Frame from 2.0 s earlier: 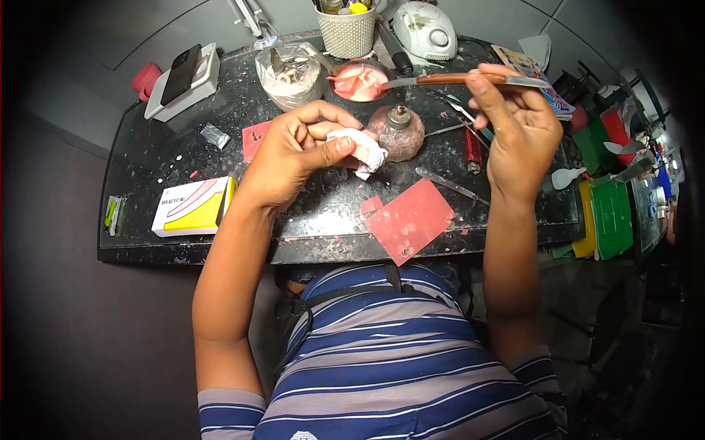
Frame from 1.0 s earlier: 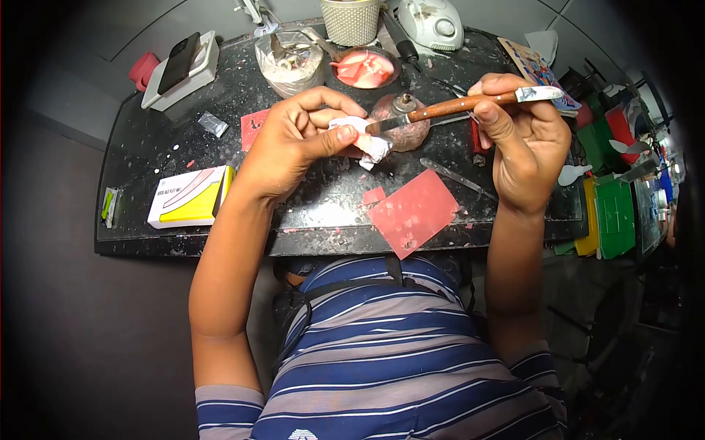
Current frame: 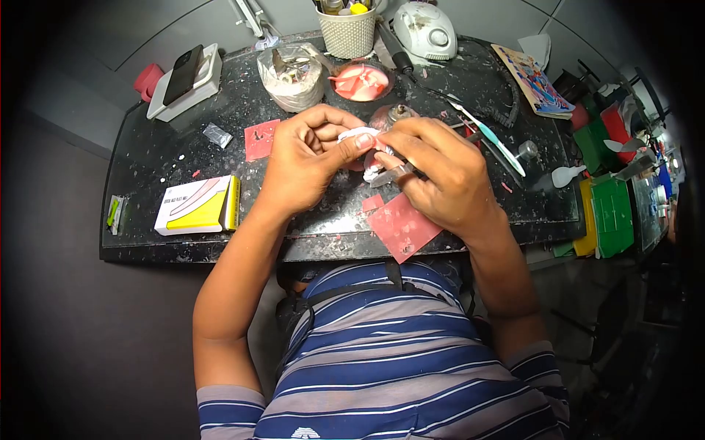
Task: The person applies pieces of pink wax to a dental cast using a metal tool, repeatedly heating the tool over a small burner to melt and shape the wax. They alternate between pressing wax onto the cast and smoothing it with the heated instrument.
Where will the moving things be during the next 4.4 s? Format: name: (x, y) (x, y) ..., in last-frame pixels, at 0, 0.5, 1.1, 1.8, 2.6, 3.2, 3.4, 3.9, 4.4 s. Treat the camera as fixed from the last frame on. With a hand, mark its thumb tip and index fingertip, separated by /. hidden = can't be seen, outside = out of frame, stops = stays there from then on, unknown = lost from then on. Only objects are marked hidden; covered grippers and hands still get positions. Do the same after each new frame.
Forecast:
white dental cast with pink wax: (370, 148) (375, 143) (360, 143) (343, 146) (322, 139) (326, 142) (325, 141) (325, 141) (347, 151)
wooden-handled wax knife: (405, 169) (408, 166) (493, 97) (481, 85) (480, 97) (464, 112) (461, 110) (472, 115) (479, 98)
left hand: (366, 137)/(363, 127) (360, 128)/(365, 119) (324, 113)/(345, 102) (339, 126)/(351, 106) (335, 121)/(356, 124) (340, 122)/(357, 127) (340, 121)/(356, 126) (339, 122)/(359, 126) (333, 108)/(361, 116)
right hand: (394, 159)/(392, 142) (393, 147)/(390, 127) (504, 89)/(489, 90) (495, 88)/(494, 76) (491, 94)/(492, 83) (480, 119)/(480, 98) (478, 117)/(479, 98) (488, 118)/(489, 100) (490, 94)/(491, 83)

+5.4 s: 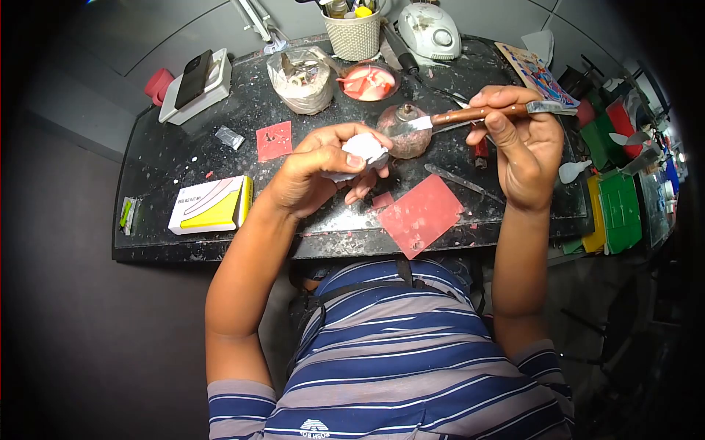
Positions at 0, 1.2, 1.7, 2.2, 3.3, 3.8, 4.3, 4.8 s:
white dental cast with pink wax: (362, 153) (383, 148) (380, 150) (378, 146) (365, 155) (374, 148) (369, 150) (369, 150)
wooden-handled wax knife: (477, 113) (482, 96) (481, 96) (481, 95) (468, 85) (484, 97) (471, 121) (467, 126)
left hand: (357, 166)/(391, 143) (389, 183)/(385, 114) (389, 186)/(388, 118) (385, 183)/(384, 114) (346, 135)/(370, 109) (386, 186)/(372, 105) (385, 183)/(368, 118) (385, 182)/(368, 119)
right hand: (492, 113)/(490, 95) (494, 90)/(495, 83) (492, 91)/(492, 84) (492, 92)/(492, 83) (473, 88)/(474, 75) (495, 94)/(495, 85) (483, 119)/(482, 104) (473, 130)/(474, 114)

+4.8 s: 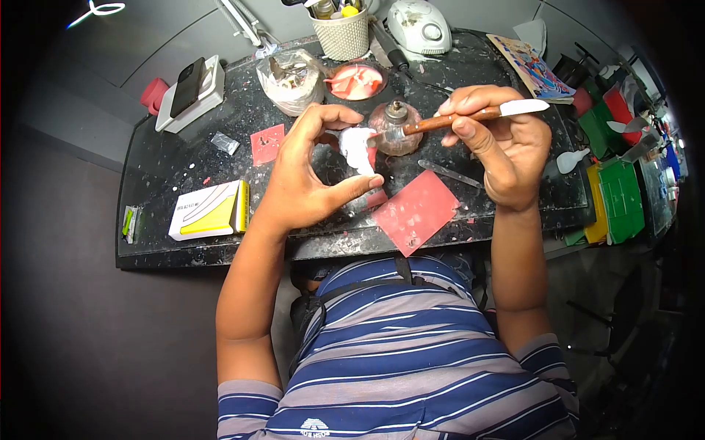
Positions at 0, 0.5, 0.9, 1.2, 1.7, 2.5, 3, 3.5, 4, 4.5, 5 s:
white dental cast with pink wax: (358, 150) (360, 146) (358, 145) (361, 149) (363, 149) (367, 156) (374, 147) (354, 137) (357, 142) (363, 163) (363, 164)
wooden-handled wax knife: (454, 120) (450, 127) (449, 133) (452, 123) (457, 112) (398, 159) (486, 104) (478, 91) (475, 90) (446, 110) (449, 111)
left hand: (376, 181)/(356, 119) (376, 178)/(356, 119) (375, 178)/(354, 119) (376, 181)/(356, 121) (377, 182)/(356, 120) (372, 179)/(364, 123) (356, 159)/(352, 123) (302, 123)/(326, 110) (314, 116)/(335, 111) (336, 121)/(351, 129) (338, 124)/(353, 131)
right hand: (460, 123)/(460, 106) (456, 132)/(456, 114) (455, 133)/(456, 117) (454, 127)/(455, 111) (460, 114)/(462, 100) (408, 157)/(389, 145) (456, 104)/(453, 80) (470, 90)/(474, 78) (475, 88)/(480, 78) (460, 110)/(457, 89) (457, 110)/(454, 92)

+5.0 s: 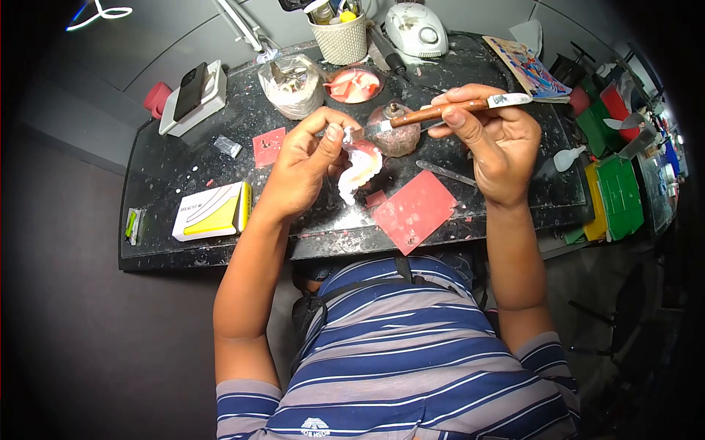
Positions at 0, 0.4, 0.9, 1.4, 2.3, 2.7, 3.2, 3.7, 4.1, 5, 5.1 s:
white dental cast with pink wax: (361, 164) (356, 154) (357, 151) (361, 160) (366, 159) (367, 160) (371, 154) (373, 149) (376, 153) (372, 153) (368, 156)
wooden-handled wax knife: (443, 111) (452, 76) (467, 85) (431, 107) (433, 112) (434, 114) (436, 109) (437, 108) (440, 113) (485, 89) (490, 105)
left hand: (337, 126)/(351, 132) (330, 118)/(350, 127) (331, 117)/(349, 124) (341, 123)/(355, 129) (342, 124)/(354, 130) (340, 126)/(355, 129) (344, 130)/(354, 120) (347, 135)/(354, 120) (342, 133)/(354, 119) (335, 137)/(350, 114) (341, 144)/(349, 112)
right hand: (450, 110)/(447, 92) (453, 76)/(453, 66) (478, 79)/(478, 70) (446, 104)/(443, 88) (444, 111)/(444, 95) (443, 112)/(443, 96) (444, 109)/(446, 94) (446, 104)/(449, 93) (449, 109)/(447, 96) (502, 73)/(491, 82) (494, 81)/(493, 103)

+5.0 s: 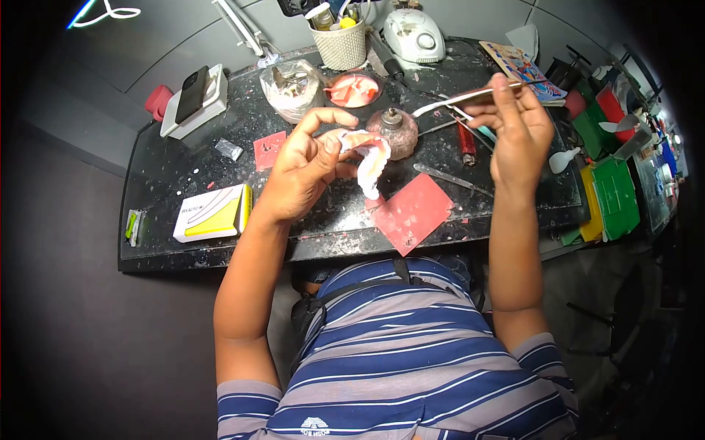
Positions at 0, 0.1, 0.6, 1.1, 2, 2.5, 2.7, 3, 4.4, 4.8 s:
white dental cast with pink wax: (371, 156) (367, 159) (319, 176) (335, 203) (357, 243) (338, 262) (355, 261) (355, 260) (364, 220) (365, 219)
wooden-handled wax knife: (479, 93) (485, 110) (482, 159) stops
flat metal carving scalpel: (452, 179) (452, 179) (452, 179) (458, 182) (456, 217) (427, 263) (431, 268) (429, 276) (429, 271) (431, 270)
left hand: (336, 140)/(350, 118) (342, 147)/(349, 117) (274, 175)/(327, 146) (370, 217)/(333, 191) (349, 241)/(350, 232) (322, 254)/(345, 251) (347, 263)/(361, 252) (353, 264)/(361, 250) (371, 230)/(356, 220) (375, 231)/(357, 221)
right hand: (497, 78)/(486, 87) (490, 85)/(489, 107) (476, 175)/(487, 168) (480, 186)/(481, 184) (433, 222)/(430, 205) (398, 270)/(394, 245) (392, 270)/(387, 255) (390, 270)/(385, 259) (389, 251)/(384, 232) (392, 247)/(386, 232)

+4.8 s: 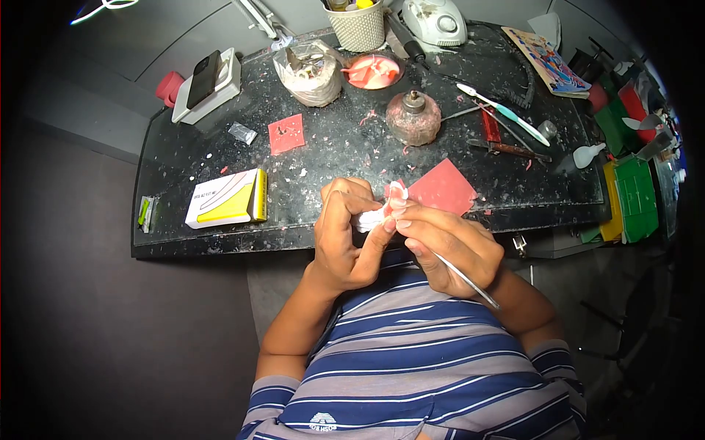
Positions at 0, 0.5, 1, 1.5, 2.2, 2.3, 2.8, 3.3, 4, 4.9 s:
white dental cast with pink wax: (384, 208) (371, 221) (390, 252) (383, 217) (384, 217) (381, 218) (373, 223) (389, 246) (392, 223) (384, 224)
flat metal carving scalpel: (454, 268) (459, 267) (466, 249) (462, 266) (459, 268) (459, 270) (463, 270) (471, 258) (486, 190) (467, 265)
left hand: (394, 220)/(376, 210) (387, 226)/(376, 215) (368, 236)/(383, 229) (396, 230)/(375, 220) (398, 229)/(377, 221) (397, 229)/(376, 221) (389, 228)/(373, 218) (369, 234)/(376, 226) (382, 230)/(374, 219) (398, 236)/(377, 223)
right hand: (413, 240)/(407, 224) (413, 242)/(409, 227) (425, 255)/(414, 234) (420, 244)/(417, 223) (419, 244)/(414, 230) (419, 244)/(415, 230) (420, 246)/(414, 230) (432, 258)/(420, 243) (458, 181)/(440, 175) (425, 246)/(419, 227)

